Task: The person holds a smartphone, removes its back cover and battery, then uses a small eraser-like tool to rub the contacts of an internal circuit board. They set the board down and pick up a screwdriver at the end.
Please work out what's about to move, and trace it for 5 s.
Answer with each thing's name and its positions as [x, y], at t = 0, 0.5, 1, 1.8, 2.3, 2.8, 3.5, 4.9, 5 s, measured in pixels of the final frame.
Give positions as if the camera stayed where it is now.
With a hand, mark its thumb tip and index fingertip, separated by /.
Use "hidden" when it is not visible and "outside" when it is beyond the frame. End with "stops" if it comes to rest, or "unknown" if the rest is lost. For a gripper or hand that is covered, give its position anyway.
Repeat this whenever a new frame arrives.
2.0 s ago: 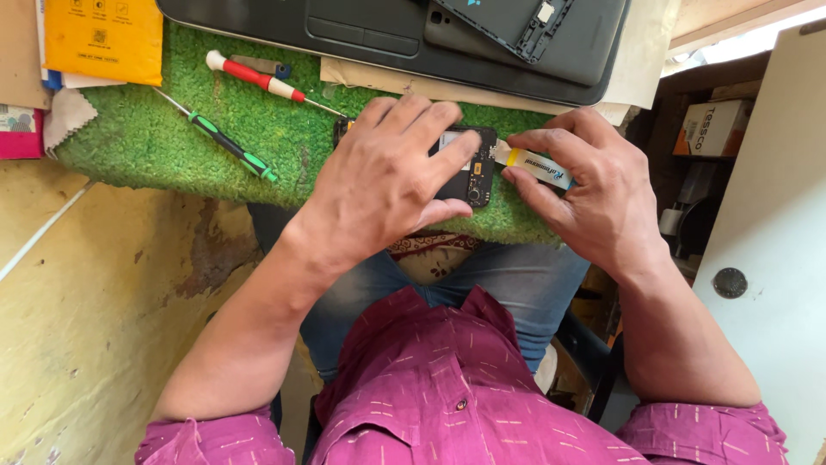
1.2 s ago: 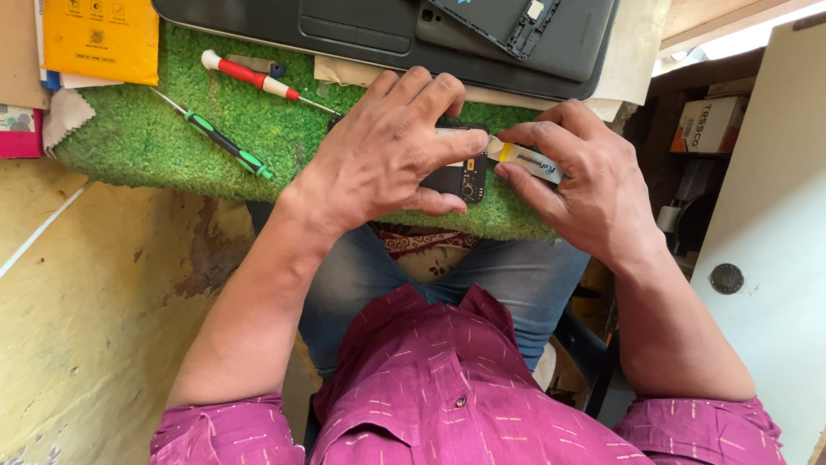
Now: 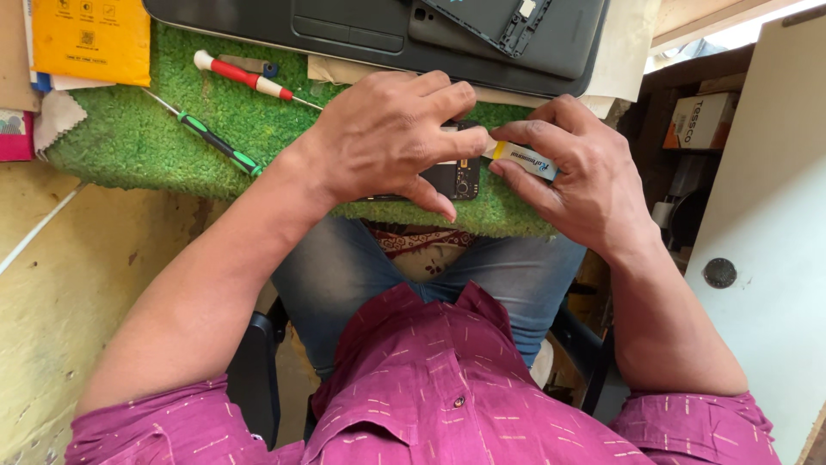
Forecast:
flat metal pry tool with yellow band: [521, 158] [521, 158] [521, 147] [503, 153] [510, 157] [521, 154] [524, 154] stops
left hand: [448, 216]/[477, 142] [445, 216]/[473, 144] [444, 211]/[462, 138] [441, 209]/[442, 140] stops
right hand: [500, 166]/[500, 131] [501, 167]/[501, 133] [505, 159]/[507, 118] [465, 211]/[475, 113] [473, 202]/[483, 119] [478, 202]/[499, 125] [512, 163]/[504, 121] [511, 159]/[512, 116] [511, 161]/[511, 119]

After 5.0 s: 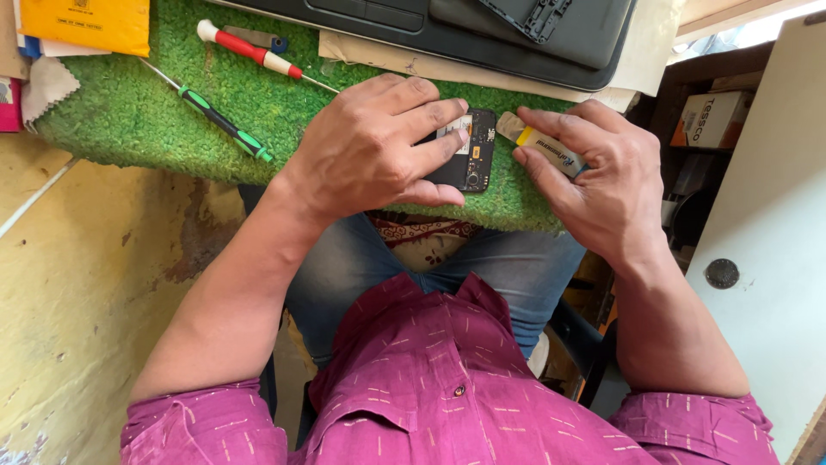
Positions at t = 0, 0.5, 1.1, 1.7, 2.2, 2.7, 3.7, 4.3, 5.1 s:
opened black smartphone: [448, 167] [447, 167] [436, 157] [447, 162] [447, 164] [445, 164] [443, 167] [445, 166] [395, 97]
flat metal pry tool with yellow band: [542, 145] [535, 155] [500, 144] [542, 127] stops
small narrow circuit board: [480, 151] [480, 151] [472, 149] [514, 144] [515, 142] stops
left hand: [452, 201]/[458, 127] [452, 202]/[459, 127] [443, 200]/[445, 134] [449, 195]/[451, 127] [451, 199]/[462, 124] [445, 201]/[455, 126] [449, 200]/[458, 127] [443, 208]/[471, 139] [355, 116]/[416, 43]
right hand: [523, 153]/[526, 109] [513, 163]/[516, 122] [456, 171]/[514, 155] [527, 136]/[540, 140] [517, 134]/[549, 130] [518, 137]/[549, 132] [525, 132]/[548, 128] [523, 133]/[548, 127] [515, 139]/[549, 128]

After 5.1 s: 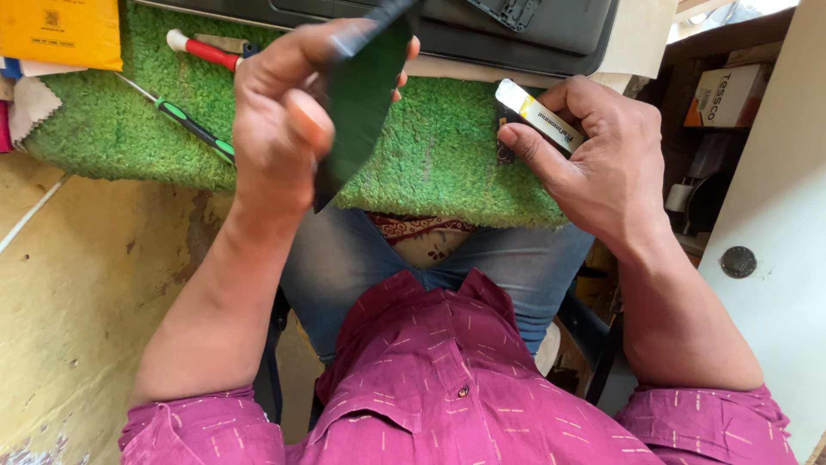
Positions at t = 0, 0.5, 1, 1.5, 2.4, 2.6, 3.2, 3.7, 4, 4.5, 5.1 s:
opened black smartphone: [361, 101] [415, 155] [415, 156] [373, 129] stops
flat metal pry tool with yellow band: [538, 116] [594, 87] [545, 125] [581, 128] [528, 170] [533, 179] [516, 205] [546, 215] [561, 241] [550, 239] [560, 231]
small narrow circuit board: [505, 129] [507, 123] [504, 120] [516, 142] [477, 174] [480, 171] [491, 193] [482, 189] [486, 202] stops
left hand: [313, 127]/[385, 41] [408, 198]/[444, 122] [434, 187]/[438, 119] [518, 229]/[494, 86] [473, 250]/[475, 115] [474, 237]/[472, 114] [484, 264]/[488, 141] [487, 239]/[479, 145] [494, 224]/[484, 164] [485, 221]/[485, 161] [494, 240]/[482, 154]
right hand: [506, 131]/[543, 119] [573, 94]/[589, 87] [493, 135]/[542, 108] [536, 145]/[539, 140] [524, 176]/[517, 157] [529, 187]/[530, 171] [505, 223]/[509, 211] [495, 236]/[524, 201] [497, 225]/[504, 211] [496, 219]/[507, 211] [503, 220]/[514, 215]

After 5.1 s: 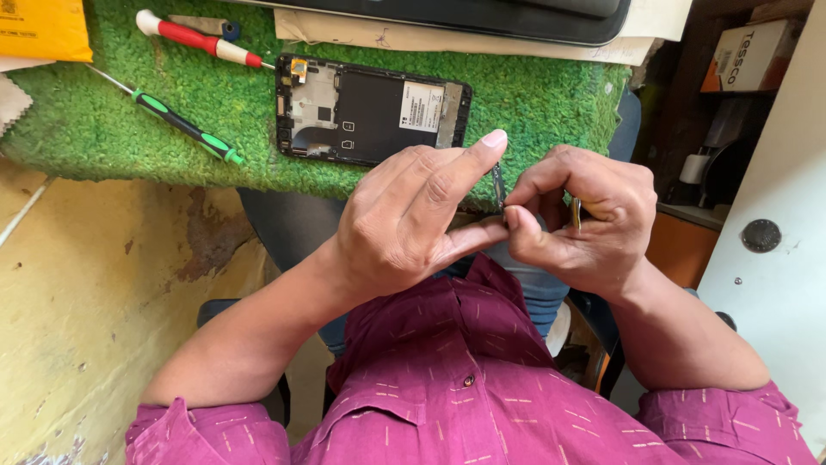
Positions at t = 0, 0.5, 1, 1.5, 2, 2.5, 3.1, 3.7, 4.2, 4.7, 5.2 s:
flat metal pry tool with yellow band: [576, 214] [562, 212] [579, 216] [577, 197] [550, 185] [571, 170] [566, 183] [572, 181] [570, 183] [556, 180] [596, 142]
small narrow circuit board: [498, 187] [505, 192] [504, 189] [504, 183] [502, 170] [501, 156] [499, 163] [497, 170] [499, 168] [501, 168] [495, 143]
left hand: [505, 227]/[492, 137] [510, 241]/[491, 129] [513, 247]/[491, 126] [506, 244]/[513, 122] [502, 225]/[513, 113] [509, 216]/[500, 92] [499, 210]/[498, 107] [507, 218]/[492, 105] [506, 218]/[497, 107] [501, 214]/[495, 106] [503, 207]/[485, 73]
right hand: [513, 205]/[525, 199] [522, 208]/[528, 205] [522, 214]/[532, 212] [512, 202]/[521, 192] [508, 192]/[522, 182] [519, 167]/[524, 161] [507, 187]/[518, 171] [514, 187]/[521, 177] [511, 185]/[522, 182] [512, 182]/[525, 177] [537, 146]/[537, 131]

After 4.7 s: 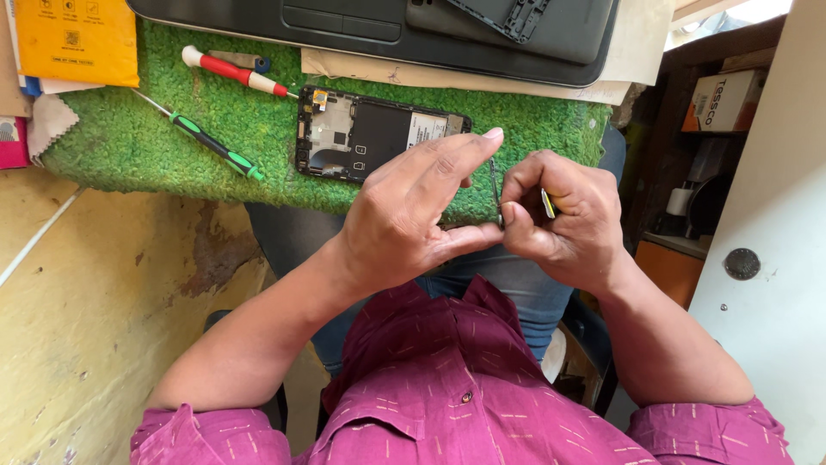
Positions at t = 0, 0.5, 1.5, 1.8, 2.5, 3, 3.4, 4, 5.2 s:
flat metal pry tool with yellow band: [547, 204] [583, 170] [523, 140] [514, 133] [513, 146] [524, 158] [528, 158] [550, 140] [535, 151]
small narrow circuit board: [497, 191] [491, 168] [466, 126] [463, 125] [469, 137] [473, 149] [479, 156] [479, 170] [500, 174]
left hand: [497, 233]/[492, 135] [499, 226]/[483, 107] [469, 171]/[458, 65] [465, 165]/[460, 61] [475, 191]/[457, 74] [479, 207]/[473, 90] [481, 212]/[479, 95] [459, 213]/[497, 125] [449, 164]/[502, 169]
right hand: [507, 205]/[519, 200] [529, 173]/[530, 159] [510, 166]/[515, 144] [502, 167]/[505, 131] [520, 178]/[544, 113] [536, 174]/[530, 127] [540, 178]/[539, 125] [547, 172]/[539, 131] [547, 164]/[540, 170]

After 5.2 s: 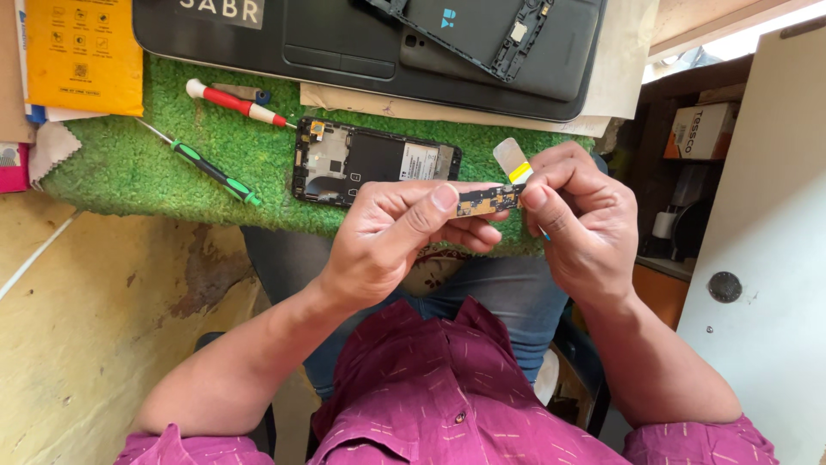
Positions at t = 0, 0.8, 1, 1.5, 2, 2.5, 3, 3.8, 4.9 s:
flat metal pry tool with yellow band: [523, 178] [516, 191] [516, 191] [519, 178] [529, 156] [509, 147] [533, 154] [545, 202] [540, 201]
small narrow circuit board: [489, 200] [482, 212] [483, 214] [487, 204] [483, 188] [460, 178] [493, 188] stops
left hand: [441, 191]/[491, 195] [437, 197]/[488, 204] [439, 199]/[488, 208] [460, 216]/[463, 203] [446, 196]/[465, 177] [309, 123]/[304, 121] [371, 163]/[378, 150] [455, 256]/[473, 200] [456, 259]/[476, 199]
right hand: [535, 191]/[528, 196] [538, 191]/[526, 206] [537, 191]/[526, 206] [530, 189]/[526, 198] [526, 172]/[530, 177] [495, 170]/[499, 156] [528, 177]/[537, 170] [546, 218]/[527, 186] [547, 214]/[525, 185]

